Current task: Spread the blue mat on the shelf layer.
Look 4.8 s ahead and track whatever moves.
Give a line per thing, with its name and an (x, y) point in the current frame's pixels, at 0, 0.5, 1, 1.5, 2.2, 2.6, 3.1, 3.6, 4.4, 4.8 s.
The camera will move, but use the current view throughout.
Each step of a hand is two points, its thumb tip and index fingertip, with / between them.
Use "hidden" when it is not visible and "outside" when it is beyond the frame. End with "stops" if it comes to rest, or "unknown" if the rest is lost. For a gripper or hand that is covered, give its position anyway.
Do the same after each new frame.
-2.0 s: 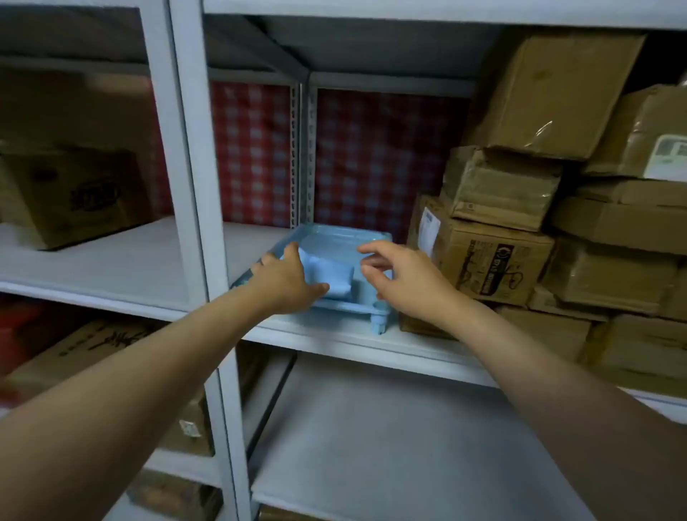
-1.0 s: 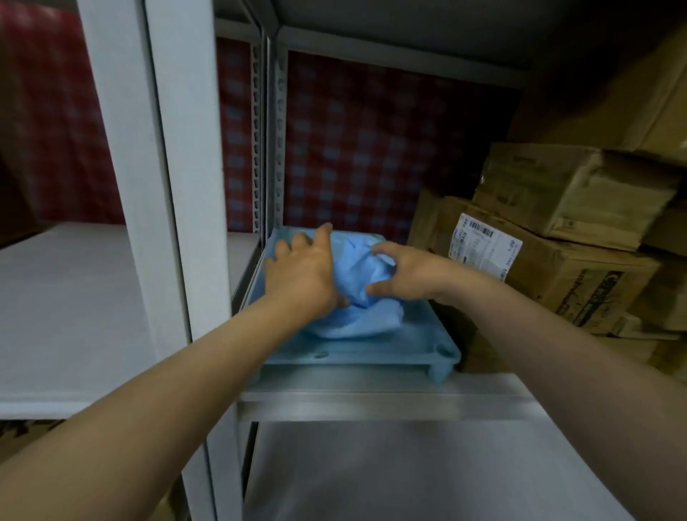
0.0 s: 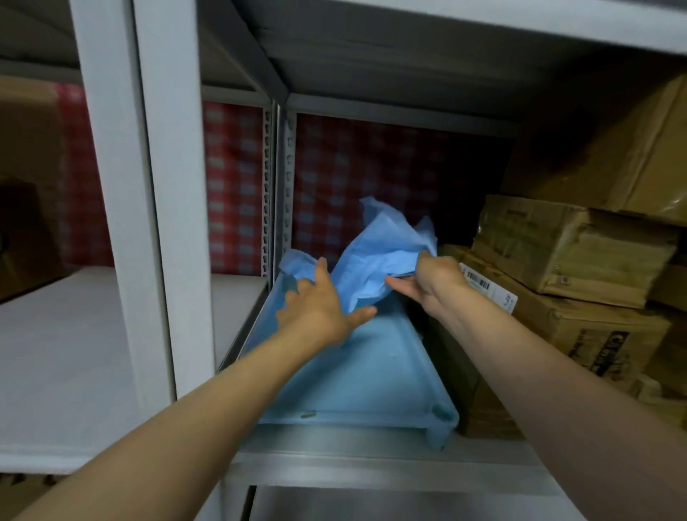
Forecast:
blue and white mat: (370, 258) (347, 263) (334, 291) (342, 300) (347, 356) (356, 344) (342, 295) (332, 297) (331, 321) (331, 343)
left hand: (371, 309)/(320, 256) (270, 277)/(264, 255) (289, 289)/(276, 230) (305, 292)/(308, 289) (309, 316)/(302, 310) (300, 276)/(300, 267) (303, 225)/(297, 206) (314, 265)/(306, 246) (319, 300)/(303, 280) (321, 337)/(295, 312)
right hand: (416, 254)/(408, 261) (404, 266)/(396, 268) (385, 308)/(373, 301) (395, 302)/(401, 296) (377, 313)/(399, 318) (387, 287)/(394, 292) (367, 222)/(375, 219) (335, 263)/(350, 250) (334, 301)/(354, 288) (336, 334)/(357, 313)

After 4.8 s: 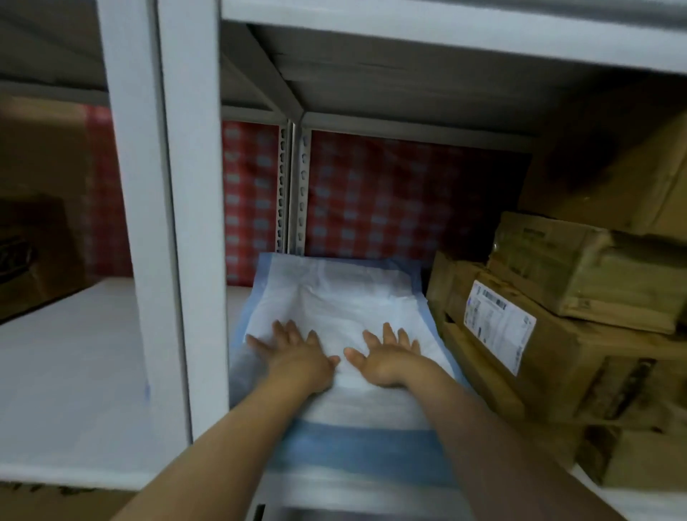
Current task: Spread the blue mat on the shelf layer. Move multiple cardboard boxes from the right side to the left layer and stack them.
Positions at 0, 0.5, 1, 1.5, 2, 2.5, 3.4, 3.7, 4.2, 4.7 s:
blue and white mat: (343, 360) (344, 366) (357, 385) (370, 385) (382, 407) stops
brown box with dark stain and shipping label: (606, 161) (606, 161) (606, 161) (606, 161) (606, 161) (606, 161) outside (625, 140) (384, 257) (365, 284)
left hand: (333, 353)/(308, 326) (353, 391)/(317, 389) (370, 429)/(318, 401) (342, 446)/(351, 419) (468, 400)/(438, 346) (587, 275)/(560, 263) (520, 247)/(478, 226) (491, 230)/(448, 215) (291, 229)/(302, 245) (328, 283)/(326, 249)
right hand: (348, 350)/(369, 328) (372, 390)/(409, 354) (385, 400)/(419, 392) (426, 459)/(411, 430) (566, 432)/(529, 427) outside (630, 171)/outside (592, 148)/outside (444, 225)/(457, 220) (394, 294)/(418, 277)

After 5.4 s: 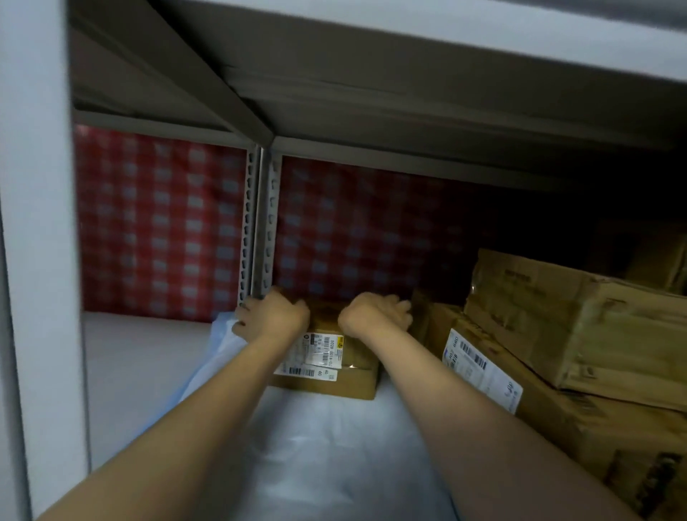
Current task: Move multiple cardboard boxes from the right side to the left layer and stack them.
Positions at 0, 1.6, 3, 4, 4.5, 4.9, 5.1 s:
brown box with dark stain and shipping label: (325, 352) (313, 342) stops
brown box with red stain: hidden hidden (335, 224) (308, 410) (301, 403) stops
small worn box with printed drawings: (580, 328) (580, 328) (580, 328) (580, 328) (580, 328) (568, 316) (556, 314)
left hand: (298, 301)/(279, 295) (390, 302)/(395, 289) (264, 227)/(286, 233) (232, 366)/(237, 364) (317, 343)/(287, 305) (442, 273)/(410, 266) (431, 242)/(414, 253)
right hand: (349, 315)/(373, 304) (384, 244)/(424, 246) (412, 226)/(394, 240) (375, 349)/(395, 380) (446, 306)/(478, 277) (562, 321)/(652, 291) (565, 324)/(656, 273)

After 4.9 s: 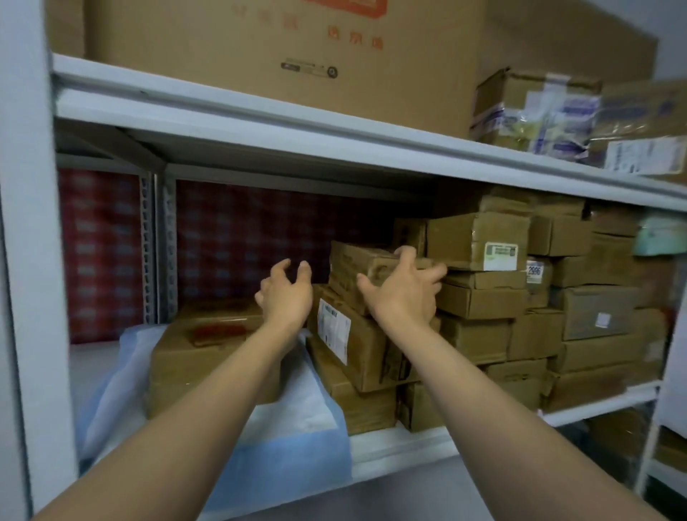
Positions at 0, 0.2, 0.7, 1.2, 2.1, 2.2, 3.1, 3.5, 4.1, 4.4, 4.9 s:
small worn box with printed drawings: (370, 274) (358, 273) (290, 244) (229, 239) (228, 285) stops
large box with black logo and white label: (360, 338) (360, 338) (360, 338) (360, 338) (360, 338) (360, 338) (380, 336) (381, 332) (344, 276) (286, 250) (253, 357)
left hand: (300, 259)/(285, 258) (293, 241)/(288, 249) (242, 251)/(230, 244) (165, 240)/(159, 238) (186, 268)/(164, 279) (189, 272)/(161, 279) (337, 298)/(338, 309) (360, 309)/(360, 315) (277, 271)/(265, 272) (187, 232)/(150, 230) (172, 318)/(109, 329)
right hand: (362, 275)/(398, 255) (359, 276)/(393, 245) (332, 281)/(350, 228) (257, 274)/(281, 233) (247, 279)/(260, 274) (247, 280)/(264, 278) (361, 309)/(407, 300) (366, 327)/(419, 310) (346, 288)/(388, 272) (341, 284)/(356, 257) (339, 336)/(323, 318)

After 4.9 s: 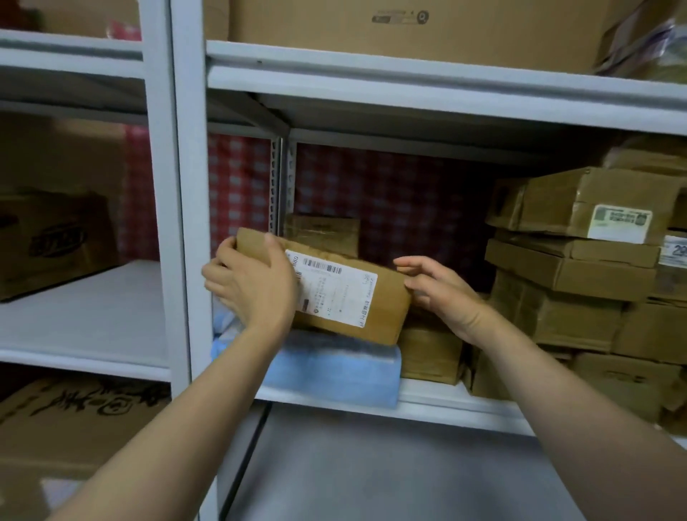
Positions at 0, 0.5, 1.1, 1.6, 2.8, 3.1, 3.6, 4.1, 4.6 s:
large box with black logo and white label: (327, 288) (304, 320) (308, 318) (313, 300) stops
plain brown box with faint stain: (432, 349) (432, 349) (432, 349) (432, 349) (424, 219) (389, 177) (329, 169) (331, 198) (328, 194)
left hand: (267, 239)/(230, 242) (260, 289)/(205, 298) (271, 290)/(212, 300) (330, 262)/(315, 232) (371, 171)/(358, 178) (348, 144)/(344, 166) (280, 145)/(285, 164) (301, 164)/(281, 180) (474, 158)/(468, 180)
right hand: (399, 280)/(389, 264) (375, 323)/(366, 297) (376, 309)/(365, 294) (458, 297)/(462, 287) (426, 266)/(471, 214) (412, 214)/(455, 178) (358, 182)/(368, 177) (368, 191)/(387, 179) (490, 152)/(524, 125)

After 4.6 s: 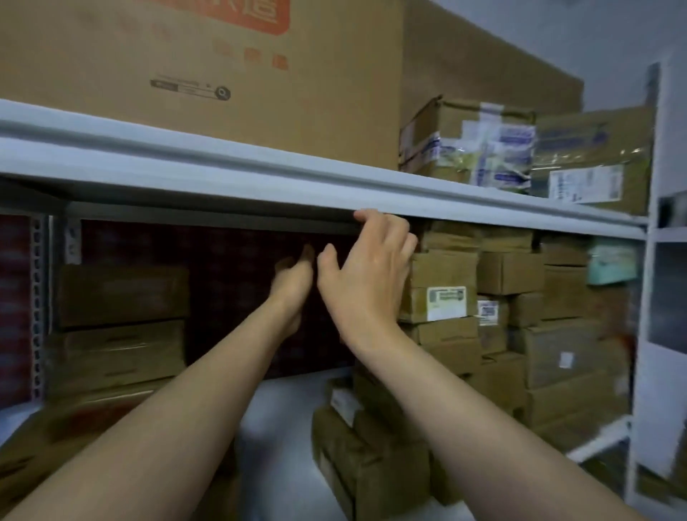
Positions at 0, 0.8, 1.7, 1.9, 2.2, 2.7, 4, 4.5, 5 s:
small crumpled taped box: (449, 236) (432, 239) (356, 241) (347, 249) (336, 264) (234, 315) (52, 395) (65, 393) (78, 386)
small box with green-white sticker: (438, 287) (438, 287) (400, 291) (407, 290) (425, 285) (370, 295) (161, 376) stops
left hand: (314, 242)/(312, 261) (391, 214)/(391, 215) (352, 199)/(353, 213) (331, 212)/(334, 225) (308, 252)/(318, 256) (183, 331)/(183, 288) (31, 364)/(34, 375) (48, 349)/outside (327, 286)/(271, 264)
right hand: (328, 243)/(356, 215) (468, 226)/(470, 235) (393, 224)/(392, 229) (392, 264)/(440, 224) (404, 275)/(467, 235) (361, 339)/(422, 226) (181, 389)/(187, 343) (188, 370)/(206, 328) (368, 285)/(387, 257)

